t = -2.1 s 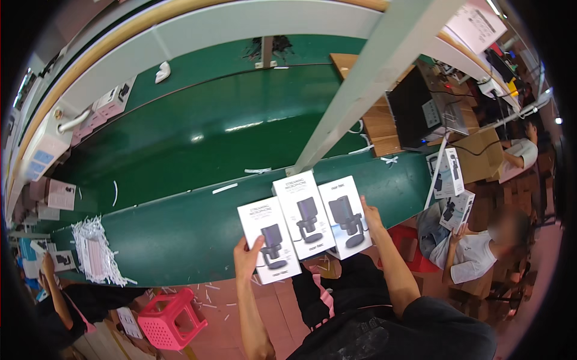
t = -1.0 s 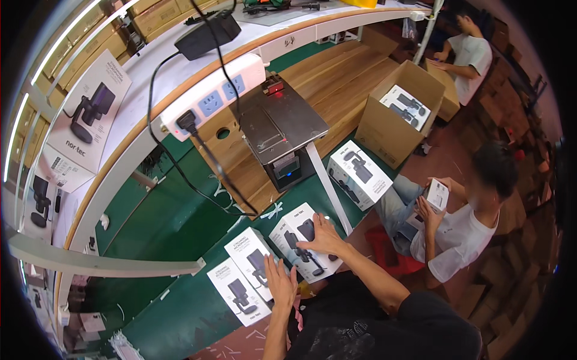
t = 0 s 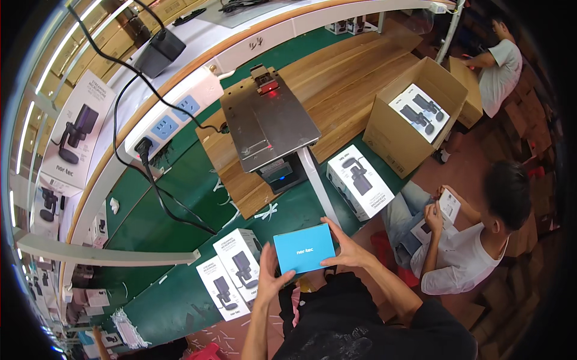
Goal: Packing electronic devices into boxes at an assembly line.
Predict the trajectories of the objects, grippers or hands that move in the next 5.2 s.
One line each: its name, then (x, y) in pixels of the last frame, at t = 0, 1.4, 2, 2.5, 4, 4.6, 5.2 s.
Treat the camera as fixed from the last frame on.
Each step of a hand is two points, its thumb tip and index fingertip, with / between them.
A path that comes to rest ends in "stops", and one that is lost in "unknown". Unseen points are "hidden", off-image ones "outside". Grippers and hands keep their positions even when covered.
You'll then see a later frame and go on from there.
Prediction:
white microphone box: (304, 249) (308, 237) (315, 231) (307, 252) (305, 252) (338, 156) (300, 107)
left hand: (294, 271)/(270, 242) (314, 256)/(309, 222) (292, 256)/(265, 230) (320, 273)/(311, 234) (298, 280)/(281, 245) (319, 172)/(303, 167) (307, 142)/(290, 111)
right hand: (322, 264)/(325, 219) (326, 255)/(312, 217) (365, 218)/(351, 196) (335, 251)/(339, 216) (308, 268)/(295, 236) (394, 127)/(379, 114) (317, 100)/(312, 90)

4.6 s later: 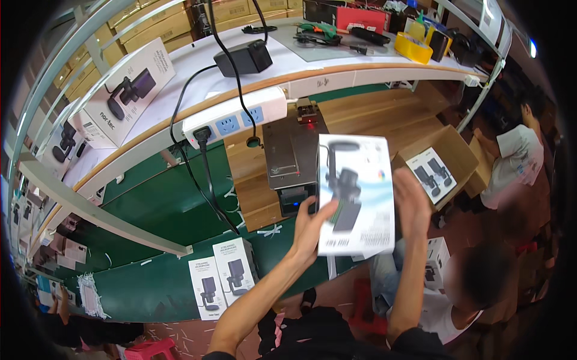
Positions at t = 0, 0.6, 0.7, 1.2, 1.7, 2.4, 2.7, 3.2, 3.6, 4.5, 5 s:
white microphone box: (354, 195) (331, 143) (331, 141) (342, 197) (368, 212) (335, 140) (326, 144) (356, 249) (320, 268) (360, 261) (359, 271)
left hand: (337, 205)/(319, 198) (330, 176)/(323, 146) (326, 164)/(320, 134) (347, 260)/(352, 229) (349, 238)/(334, 194) (331, 168)/(316, 135) (325, 167)/(312, 138) (394, 296)/(397, 274) (361, 273)/(353, 251) (350, 302)/(334, 280) (345, 314)/(324, 298)
right hand: (408, 181)/(397, 167) (348, 142)/(344, 132) (345, 128)/(339, 123) (374, 228)/(380, 183) (421, 215)/(434, 182) (347, 118)/(338, 123) (342, 116)/(330, 122) (354, 254)/(327, 258) (323, 276)/(300, 277) (355, 278)/(340, 272) (354, 281)/(340, 275)

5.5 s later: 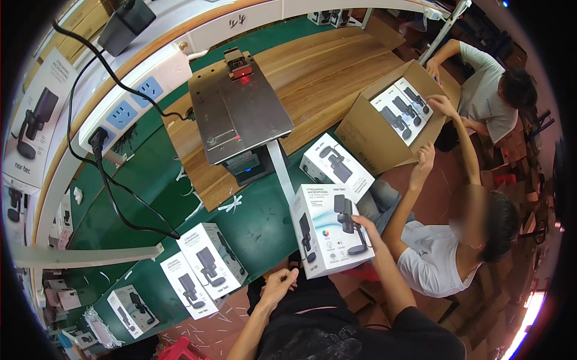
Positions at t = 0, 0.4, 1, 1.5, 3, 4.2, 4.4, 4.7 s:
white microphone box: (330, 229) (337, 203) (333, 186) stops
white microphone box: (212, 259) (212, 259) (208, 260) (221, 257) (231, 261) (235, 258) (241, 258) (245, 259)
left hand: (298, 271)/(296, 282) (269, 272)/(268, 282) (229, 243)/(199, 244) (241, 249)/(208, 239) (257, 280)/(241, 252) (250, 282)/(213, 245) (246, 275)/(224, 247) (224, 251)/(226, 248)
right hand: (354, 218)/(342, 219) (331, 212)/(336, 181) (326, 219)/(334, 203) (316, 250)/(313, 228) (278, 272)/(240, 242) (279, 269)/(268, 213) (278, 266)/(265, 221) (263, 233)/(265, 223)

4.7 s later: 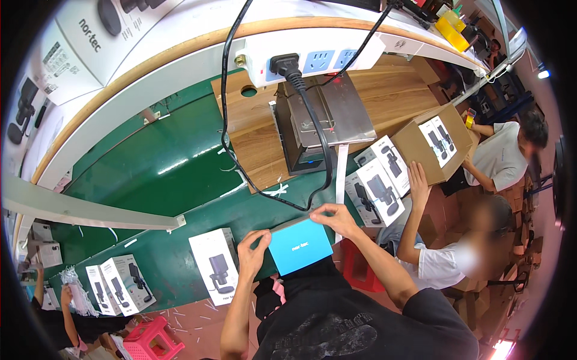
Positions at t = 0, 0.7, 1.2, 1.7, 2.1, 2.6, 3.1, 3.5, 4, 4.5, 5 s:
white microphone box: (299, 245) (284, 248) (298, 242) (290, 240) (289, 241) (284, 246) (287, 248) (296, 240) (398, 169) (389, 93) (410, 104)
left hand: (267, 235)/(266, 233) (253, 279)/(229, 247) (318, 254)/(287, 213) (289, 261)/(259, 220) (276, 240)/(266, 228) (287, 266)/(278, 230) (285, 261)/(285, 236) (290, 276)/(268, 235) (355, 180)/(336, 171) (365, 160)/(351, 120) (369, 186)/(366, 146)
right hand: (312, 223)/(311, 215) (331, 241)/(326, 199) (343, 235)/(335, 217) (314, 254)/(311, 208) (309, 229)/(307, 214) (296, 264)/(280, 225) (303, 261)/(283, 227) (304, 261)/(283, 228) (436, 166)/(435, 142) (376, 102)/(365, 92) (387, 114)/(375, 106)

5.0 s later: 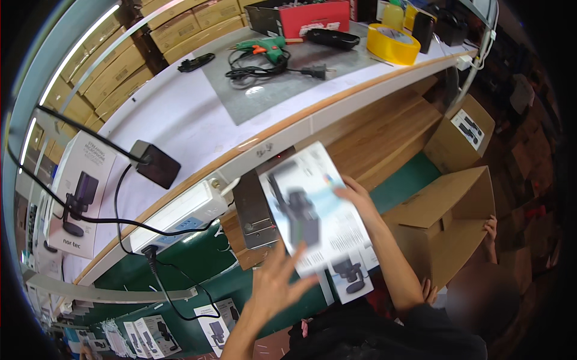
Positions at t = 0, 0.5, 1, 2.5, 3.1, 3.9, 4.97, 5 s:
white microphone box: (314, 209) (349, 280) (308, 215) (386, 256) (372, 243) (355, 262) stops
white microphone box: (218, 326) (218, 326) (218, 326) (218, 326) (218, 326) (228, 328) (285, 310) (286, 307)
left hand: (310, 280)/(297, 246) (315, 306)/(316, 251) (296, 268)/(278, 250) (342, 301)/(340, 290) (342, 287)/(329, 276) (240, 316)/(210, 310) (277, 315)/(265, 295) (276, 312)/(266, 294)
right hand: (332, 192)/(328, 179) (347, 302)/(335, 279) (337, 212)/(326, 192) (367, 283)/(379, 258) (367, 250)/(376, 236) (326, 282)/(329, 269) (303, 315)/(305, 277) (303, 309)/(306, 275)

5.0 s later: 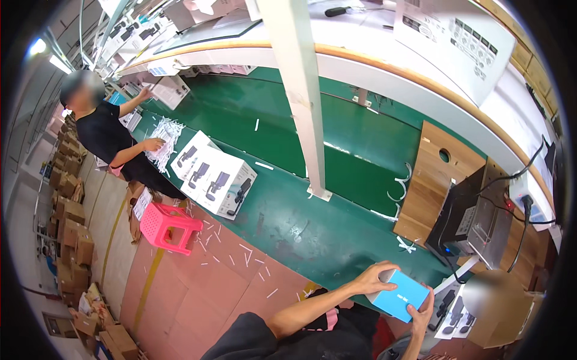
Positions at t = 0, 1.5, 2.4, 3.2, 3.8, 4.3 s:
white microphone box: (399, 294) (378, 283) (372, 280) (346, 265) (385, 297) (466, 323)
left hand: (393, 291)/(399, 269) (359, 294)/(366, 255) (341, 242)/(342, 250) (318, 253)/(328, 252) (374, 253)/(386, 263) (453, 304)/(457, 307)
right hand: (406, 308)/(428, 285) (391, 295)/(411, 272) (400, 270)/(390, 272) (381, 268)/(378, 265) (423, 310)/(411, 296) (452, 358)/(461, 342)

